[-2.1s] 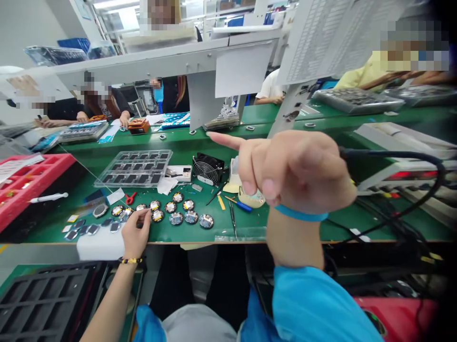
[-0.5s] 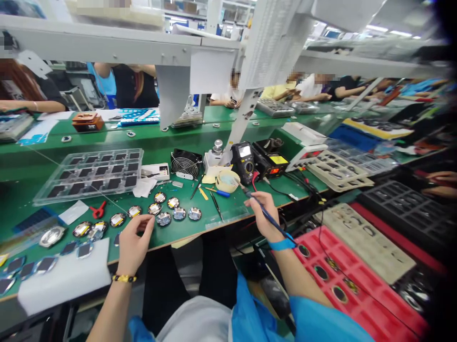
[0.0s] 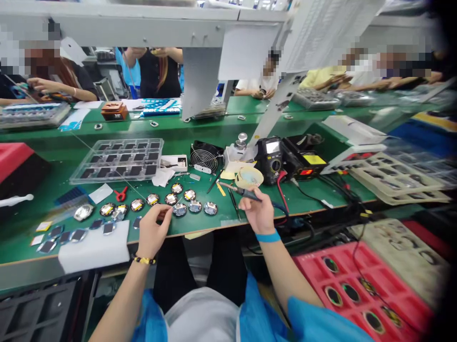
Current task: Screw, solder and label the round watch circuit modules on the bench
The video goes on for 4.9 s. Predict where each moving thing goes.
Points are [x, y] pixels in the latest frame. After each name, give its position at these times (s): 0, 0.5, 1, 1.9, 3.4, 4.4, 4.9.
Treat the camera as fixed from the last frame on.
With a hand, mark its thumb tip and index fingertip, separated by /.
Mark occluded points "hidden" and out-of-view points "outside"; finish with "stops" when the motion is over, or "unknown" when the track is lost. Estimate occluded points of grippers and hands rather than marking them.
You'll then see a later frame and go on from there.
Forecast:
blue soldering iron: [247, 194] [247, 194] [243, 197] [244, 198] [246, 197] [230, 212] [223, 212]
long thin solder wire: [118, 175] [138, 156] [142, 154] [144, 152] [85, 177] stops
left hand: [172, 210]/[172, 211] [202, 201]/[204, 201] [202, 202]/[203, 203] [203, 202]/[204, 203] [182, 216]/[180, 204] [182, 220]/[180, 209] [183, 221]/[180, 210]
right hand: [256, 190]/[250, 192] [254, 190]/[249, 193] [250, 192]/[245, 194] [249, 192]/[245, 195] [250, 194]/[246, 195] [222, 214]/[221, 212] [215, 215]/[214, 212]

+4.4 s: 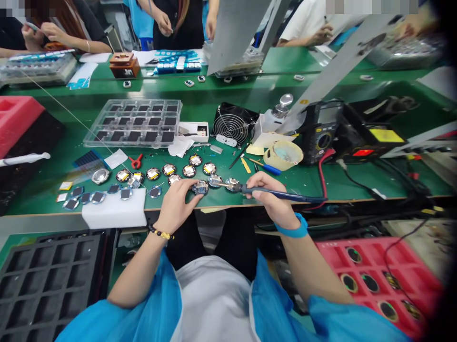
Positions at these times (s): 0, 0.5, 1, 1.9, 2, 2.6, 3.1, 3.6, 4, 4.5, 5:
blue soldering iron: [258, 191] [249, 189] [248, 189] [248, 190] [248, 191] [256, 187] [251, 185] [249, 182] [257, 180] [268, 194] [282, 196]
left hand: [200, 194]/[199, 183] [201, 195]/[199, 183] [201, 195]/[199, 183] [201, 194]/[200, 182] [201, 195]/[201, 182] [201, 194]/[198, 184] [200, 197]/[201, 184] [200, 197]/[201, 183] [200, 195]/[198, 184] [201, 196]/[196, 175] [209, 195]/[198, 172]
right hand: [250, 192]/[248, 189] [241, 192]/[240, 189] [241, 192]/[238, 190] [241, 194]/[238, 192] [240, 194]/[238, 192] [248, 190]/[246, 187] [246, 191]/[241, 189] [244, 188]/[239, 185] [253, 185]/[248, 181] [265, 196]/[261, 190] [278, 199]/[274, 193]

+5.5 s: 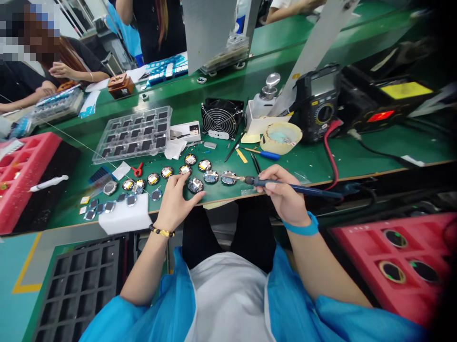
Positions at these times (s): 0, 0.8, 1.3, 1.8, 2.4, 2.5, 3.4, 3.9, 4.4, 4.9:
blue soldering iron: [271, 183] [267, 187] [253, 190] [248, 192] [246, 194] [247, 193] [246, 191] [245, 191] [253, 189] [319, 175]
left hand: [202, 192]/[192, 173] [203, 191]/[200, 178] [202, 193]/[201, 181] [201, 193]/[201, 181] [201, 194]/[201, 180] [201, 194]/[202, 179] [202, 195]/[199, 173] [201, 194]/[198, 173] [200, 194]/[199, 174] [201, 192]/[195, 172]
right hand: [265, 184]/[262, 181] [259, 187]/[255, 184] [240, 190]/[239, 189] [237, 192]/[236, 191] [238, 196]/[233, 194] [239, 195]/[234, 193] [238, 193]/[235, 191] [236, 194]/[235, 192] [244, 190]/[243, 189] [303, 163]/[310, 158]

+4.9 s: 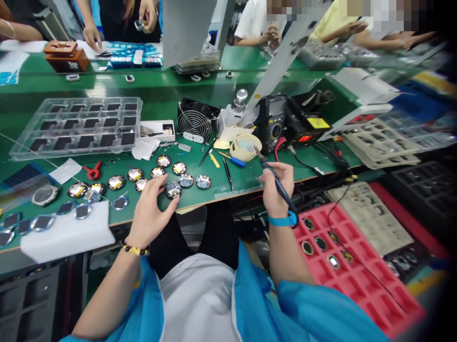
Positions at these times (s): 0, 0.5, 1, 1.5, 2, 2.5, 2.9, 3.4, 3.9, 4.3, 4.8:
blue soldering iron: [276, 181] [258, 184] [243, 191] [228, 196] [221, 195] [219, 190] [219, 190] [228, 193] [226, 197] [220, 198] [219, 198]
long thin solder wire: [36, 155] [36, 155] outside [38, 147] [65, 131] [65, 133] [63, 132] stops
left hand: [177, 197]/[171, 175] [173, 199]/[172, 179] [109, 205]/[113, 200] [154, 200]/[156, 195] [170, 195]/[172, 195] [171, 194]/[172, 193] [171, 193]/[172, 194] [176, 196]/[174, 175] [180, 198]/[177, 182] [179, 198]/[176, 184] [180, 198]/[175, 186]
right hand: [266, 170]/[270, 166] [251, 181]/[255, 176] [236, 190]/[238, 184] [223, 195]/[222, 191] [215, 193]/[213, 192] [220, 182]/[215, 188] [219, 180]/[216, 188] [224, 188]/[223, 189] [219, 193]/[216, 194] [213, 196]/[211, 198] [212, 197]/[211, 197]

